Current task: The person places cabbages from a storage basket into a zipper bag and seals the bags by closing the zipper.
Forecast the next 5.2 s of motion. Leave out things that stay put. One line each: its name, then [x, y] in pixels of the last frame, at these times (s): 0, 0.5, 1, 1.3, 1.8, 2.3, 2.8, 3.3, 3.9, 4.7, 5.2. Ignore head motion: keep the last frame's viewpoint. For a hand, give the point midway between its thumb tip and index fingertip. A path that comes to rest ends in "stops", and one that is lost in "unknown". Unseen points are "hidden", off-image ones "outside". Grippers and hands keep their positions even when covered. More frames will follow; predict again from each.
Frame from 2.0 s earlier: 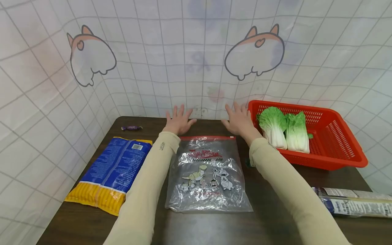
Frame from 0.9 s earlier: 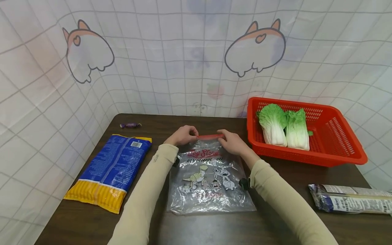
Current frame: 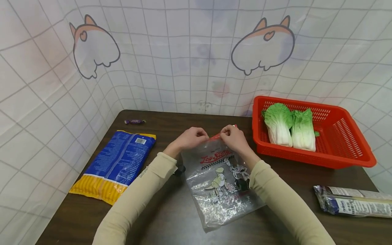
clear zipper bag with red seal: [223, 178] [228, 181] [228, 173] [223, 158] [206, 120] [202, 139] [204, 134] [201, 134] [203, 135] [200, 137] [199, 138]
left hand: [206, 137] [204, 137] [210, 139] [207, 125] [220, 109] [220, 137] [213, 124] [207, 120] [207, 121] [205, 126] [204, 127]
right hand: [220, 134] [221, 136] [223, 133] [219, 129] [224, 120] [227, 138] [232, 130] [230, 130] [232, 128] [228, 131] [233, 131]

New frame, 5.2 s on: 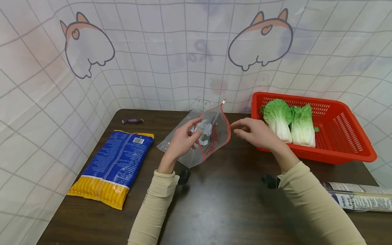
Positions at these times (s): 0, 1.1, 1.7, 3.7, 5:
napa cabbage with ruffled green leaves: [302, 126] [302, 126] [302, 126] [314, 123] [275, 106]
right hand: [231, 129] [298, 109] [300, 117] [305, 117] [278, 111]

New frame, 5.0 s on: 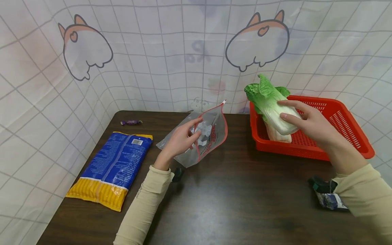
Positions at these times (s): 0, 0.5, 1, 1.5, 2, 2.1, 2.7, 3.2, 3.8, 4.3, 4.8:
clear zipper bag with red seal: [195, 136] [196, 137] [195, 137] [195, 137] [192, 136] [191, 137] [194, 137] [192, 137] [198, 131] [202, 125] [207, 121]
napa cabbage with ruffled green leaves: [272, 105] [250, 116] [242, 119] [234, 129] [234, 137] [237, 139] [232, 129] [227, 146] [228, 142] [227, 139] [230, 133]
left hand: [202, 126] [204, 125] [203, 126] [203, 127] [199, 126] [198, 125] [199, 125] [199, 124] [203, 128] [206, 132] [208, 133]
right hand: [276, 111] [258, 121] [254, 126] [247, 135] [241, 141] [240, 143] [249, 134] [234, 150] [235, 142] [233, 141] [233, 139]

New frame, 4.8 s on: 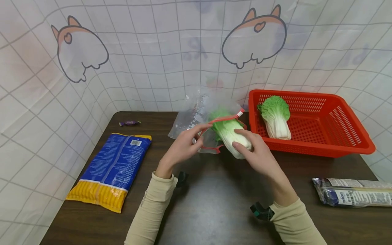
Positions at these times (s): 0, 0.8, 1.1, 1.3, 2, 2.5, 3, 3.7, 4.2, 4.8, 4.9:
clear zipper bag with red seal: [205, 120] [200, 125] [199, 127] [199, 127] [203, 122] [206, 120] [204, 120] [197, 128] [200, 131] [207, 135] [210, 135]
napa cabbage with ruffled green leaves: [228, 132] [222, 141] [222, 141] [223, 137] [222, 133] [223, 127] [219, 129] [213, 136] [216, 144] [218, 150] [218, 150]
right hand: [231, 138] [230, 144] [230, 143] [232, 139] [230, 137] [234, 132] [227, 136] [230, 134] [238, 133] [234, 138] [238, 135]

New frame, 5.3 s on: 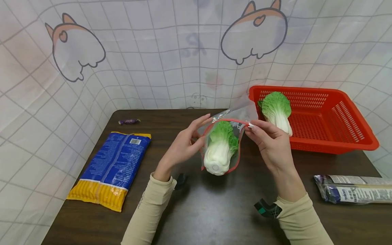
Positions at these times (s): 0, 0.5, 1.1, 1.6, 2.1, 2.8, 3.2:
clear zipper bag with red seal: [227, 129] [225, 130] [225, 125] [226, 121] [215, 104] [213, 98] [213, 97]
napa cabbage with ruffled green leaves: [220, 146] [221, 146] [224, 142] [221, 134] [200, 102] [201, 112] [201, 111]
left hand: [207, 127] [196, 156] [209, 166] [203, 151] [176, 105] [165, 80] [162, 82]
right hand: [250, 125] [243, 120] [246, 114] [248, 110] [248, 80] [257, 63] [258, 60]

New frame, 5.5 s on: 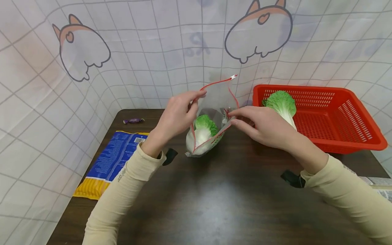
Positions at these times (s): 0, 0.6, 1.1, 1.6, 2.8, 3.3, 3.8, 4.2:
clear zipper bag with red seal: [211, 119] [221, 124] [212, 112] [207, 126] [213, 124] stops
napa cabbage with ruffled green leaves: [202, 133] [216, 141] [208, 112] [200, 122] stops
left hand: [201, 98] [197, 99] [191, 112] [205, 130] [215, 121] [208, 119] [211, 119] [212, 121]
right hand: [230, 121] [244, 99] [230, 109] [222, 124] [239, 130] [241, 132] stops

